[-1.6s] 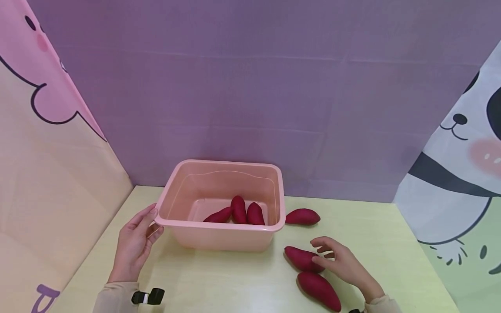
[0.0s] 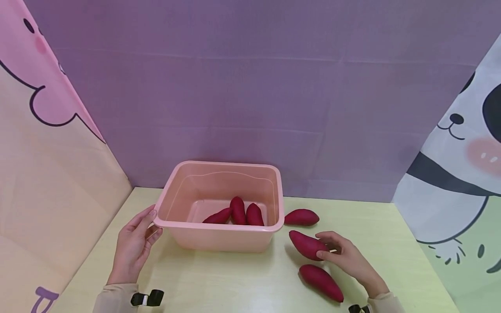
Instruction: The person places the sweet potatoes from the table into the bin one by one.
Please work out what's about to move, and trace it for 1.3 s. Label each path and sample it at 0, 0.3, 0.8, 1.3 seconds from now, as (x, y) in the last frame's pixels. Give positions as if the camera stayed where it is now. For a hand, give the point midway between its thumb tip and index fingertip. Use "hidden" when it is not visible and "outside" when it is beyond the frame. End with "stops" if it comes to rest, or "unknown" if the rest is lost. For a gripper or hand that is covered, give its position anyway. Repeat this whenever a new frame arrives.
dark red sweet potato: (308, 246) (312, 232) (305, 201) hidden
right hand: (308, 242) (312, 229) (306, 201) unknown

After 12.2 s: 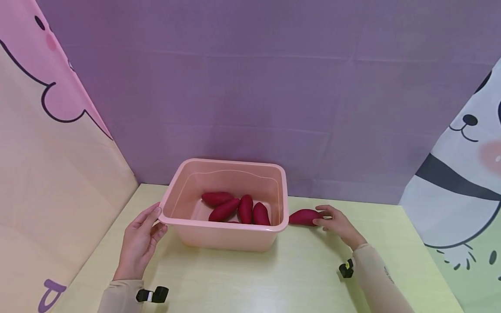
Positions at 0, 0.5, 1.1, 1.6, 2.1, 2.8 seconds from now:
dark red sweet potato: (306, 217) (306, 217) (306, 216) (308, 201) (304, 176) hidden
right hand: (306, 212) (305, 213) (306, 213) (309, 198) (306, 175) unknown

